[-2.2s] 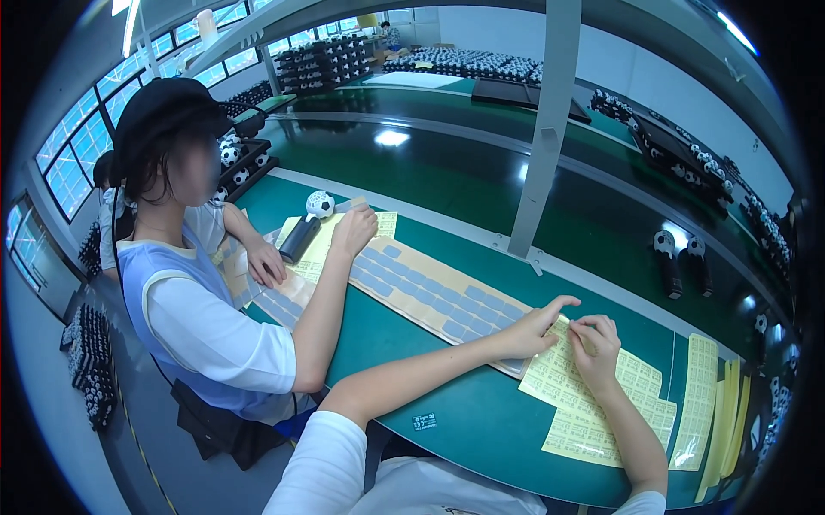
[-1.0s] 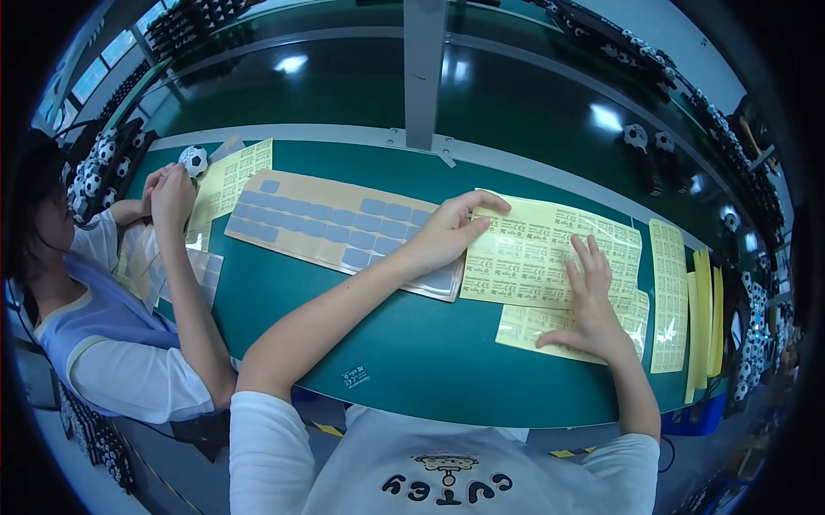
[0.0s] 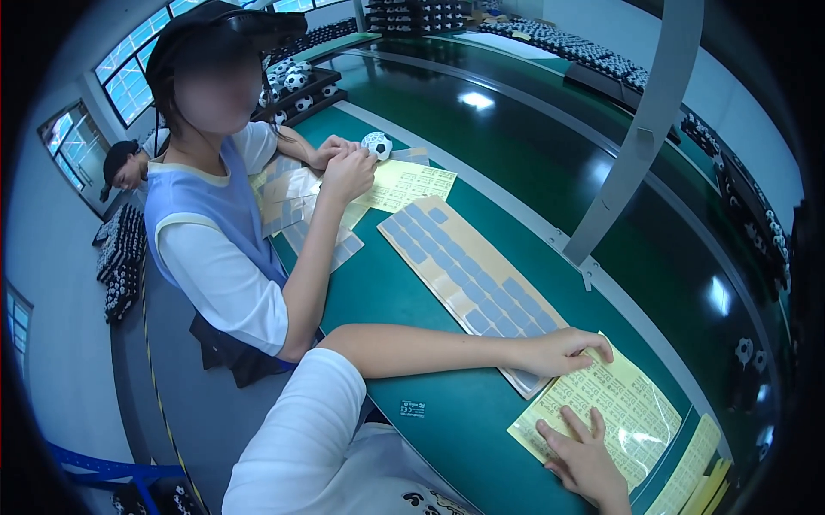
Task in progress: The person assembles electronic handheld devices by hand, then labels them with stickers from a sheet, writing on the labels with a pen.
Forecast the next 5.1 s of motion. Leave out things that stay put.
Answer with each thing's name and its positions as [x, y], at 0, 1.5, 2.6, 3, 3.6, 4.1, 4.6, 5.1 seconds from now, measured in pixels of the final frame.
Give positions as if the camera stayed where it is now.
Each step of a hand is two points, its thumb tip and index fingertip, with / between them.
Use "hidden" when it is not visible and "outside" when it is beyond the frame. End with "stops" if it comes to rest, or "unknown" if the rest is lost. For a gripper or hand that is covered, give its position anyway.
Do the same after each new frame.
left hand: [586, 363]/[603, 361] [580, 379]/[593, 377] [581, 375]/[602, 365] [579, 375]/[600, 366] [579, 374]/[599, 367] [574, 383]/[595, 377] [576, 378]/[603, 366] [573, 368]/[606, 345]
right hand: [545, 466]/[537, 431] [551, 460]/[564, 411] [551, 457]/[564, 409] [552, 455]/[565, 407] [550, 453]/[564, 408] [546, 453]/[554, 419] [547, 454]/[550, 427] [566, 444]/[566, 429]

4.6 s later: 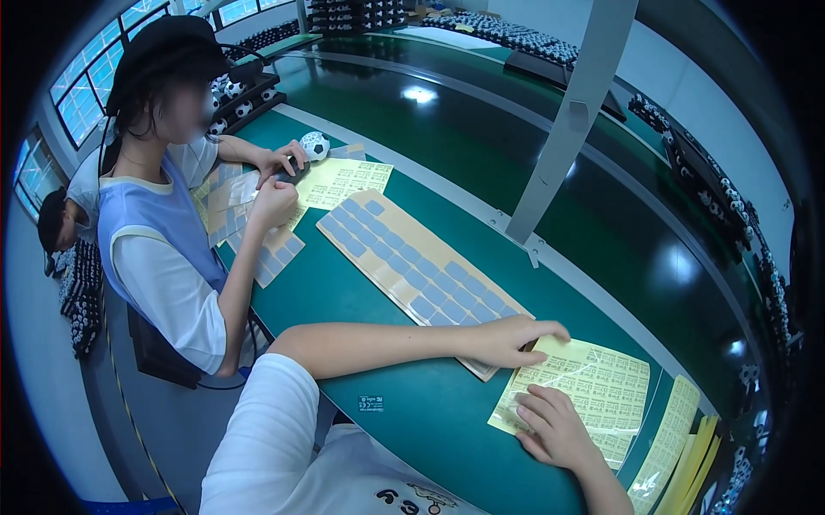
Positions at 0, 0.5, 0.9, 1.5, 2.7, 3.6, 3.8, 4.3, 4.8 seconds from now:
yellow label sheet: [572, 399] [577, 394] [575, 397] [570, 395] [567, 407] [561, 405] [560, 405] stops
small clear printed label: hidden [538, 402] [600, 362] [603, 331] [604, 346] [604, 336] [608, 333] [630, 339] [617, 332]
left hand: [535, 357]/[561, 342] [530, 347]/[562, 321] [526, 349]/[559, 325] [522, 355]/[555, 338] [538, 359]/[551, 349] [534, 353]/[536, 352] [531, 356]/[535, 353] [530, 364]/[544, 357] [530, 367]/[544, 361]
right hand: [518, 435]/[516, 409] [536, 424]/[532, 409] [584, 389]/[602, 366] [584, 370]/[601, 340] [595, 373]/[603, 356] [580, 376]/[602, 343] [578, 377]/[599, 342] [590, 375]/[618, 343] [589, 386]/[612, 342]

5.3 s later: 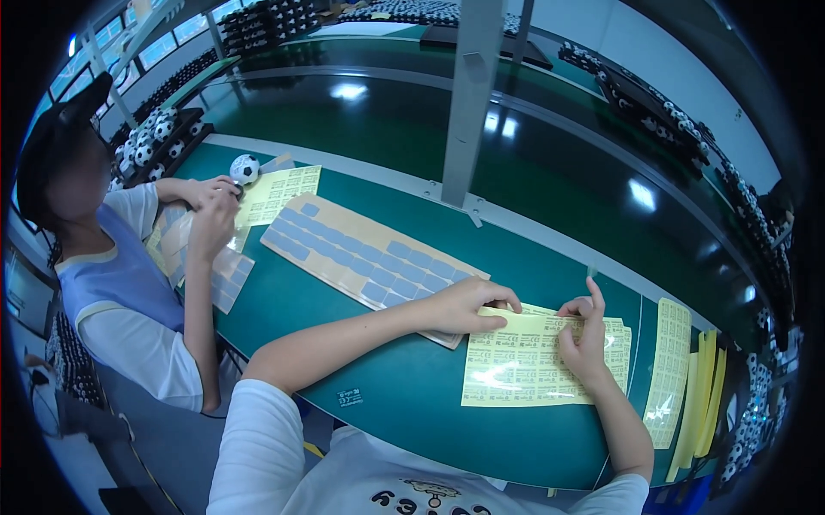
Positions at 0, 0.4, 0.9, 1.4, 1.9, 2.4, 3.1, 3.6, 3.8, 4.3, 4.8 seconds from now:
small clear printed label: [593, 269] [591, 267] [581, 273] [577, 272] [572, 273] [568, 278] [568, 278] [567, 278] [565, 278] [556, 278] [545, 275]
left hand: [498, 323]/[509, 315] [503, 319]/[516, 311] [505, 323]/[520, 317] [501, 322]/[516, 316] [499, 322]/[514, 316] [554, 443]/[570, 442] unknown
right hand: [567, 329]/[583, 280] [572, 328]/[584, 281] [569, 321]/[579, 280] [565, 323]/[573, 285] [563, 324]/[570, 284] [560, 327]/[568, 291] [557, 330]/[563, 292] [560, 327]/[565, 290] [557, 327]/[561, 291] [552, 327]/[554, 291] [548, 323]/[547, 289]

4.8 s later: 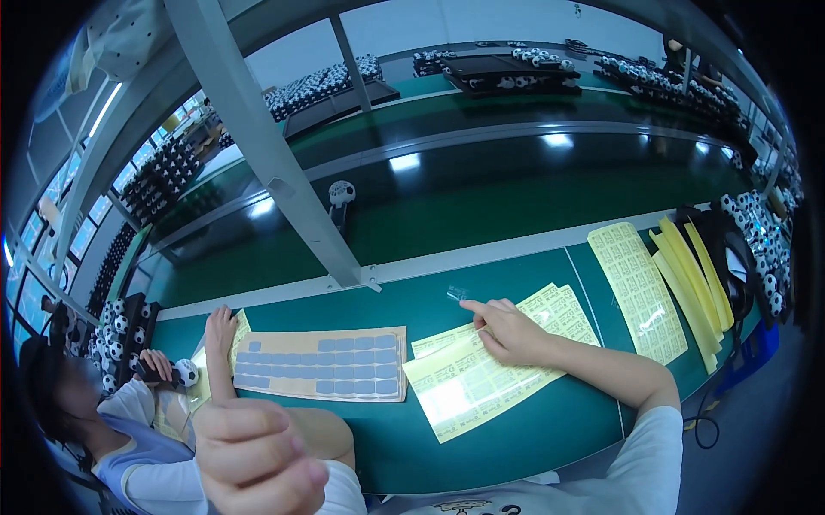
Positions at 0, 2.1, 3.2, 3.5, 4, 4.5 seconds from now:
small clear printed label: [456, 294] [482, 283] [470, 287] [475, 285] [477, 289] [481, 289]
left hand: [360, 463]/[370, 475] outside outside outside outside outside
right hand: [484, 329]/[464, 304] [502, 329]/[481, 301] [493, 328]/[472, 301] [493, 330]/[478, 297] [494, 326]/[476, 302] [495, 322]/[482, 297]

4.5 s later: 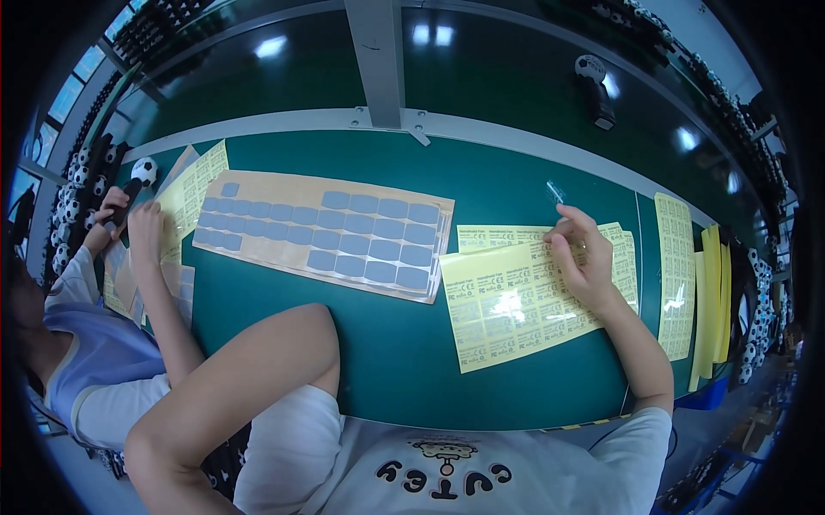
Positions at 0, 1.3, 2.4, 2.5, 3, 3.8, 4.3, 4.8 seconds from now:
small clear printed label: [556, 193] [560, 189] [559, 186] [561, 188] [545, 200] [543, 192] [526, 201] [531, 202]
left hand: [339, 503]/[361, 505] outside outside/[305, 512] outside/[307, 510] [320, 496]/[329, 490] [329, 492]/[333, 490] [438, 396]/[450, 386] [435, 204]/[438, 205]
right hand: [554, 237]/[556, 204] [560, 237]/[559, 200] [558, 234]/[555, 201] [558, 236]/[556, 203] [551, 240]/[545, 210] [547, 242]/[541, 209] [542, 243]/[535, 212] [540, 248]/[533, 217]

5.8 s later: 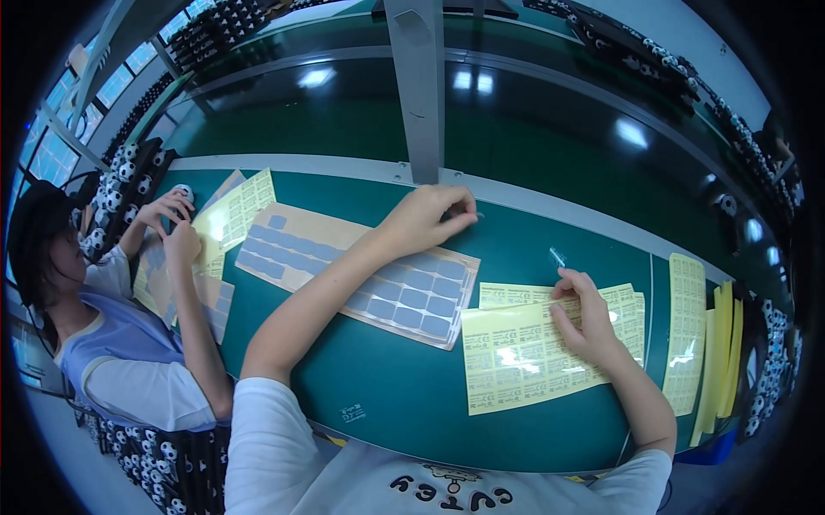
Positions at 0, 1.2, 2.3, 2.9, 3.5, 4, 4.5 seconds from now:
small clear printed label: [557, 257] [543, 227] [538, 233] [538, 233] [531, 239] stops
small gray sticker: [478, 215] [508, 292] [508, 302] stops
left hand: [472, 224]/[469, 220] [505, 308]/[507, 298] [502, 309]/[510, 305] [501, 309]/[512, 304] [499, 312]/[509, 308] stops
right hand: [557, 305]/[557, 269] [518, 309]/[541, 243] [515, 314]/[536, 247] [513, 313]/[534, 249] [512, 313]/[529, 256] unknown

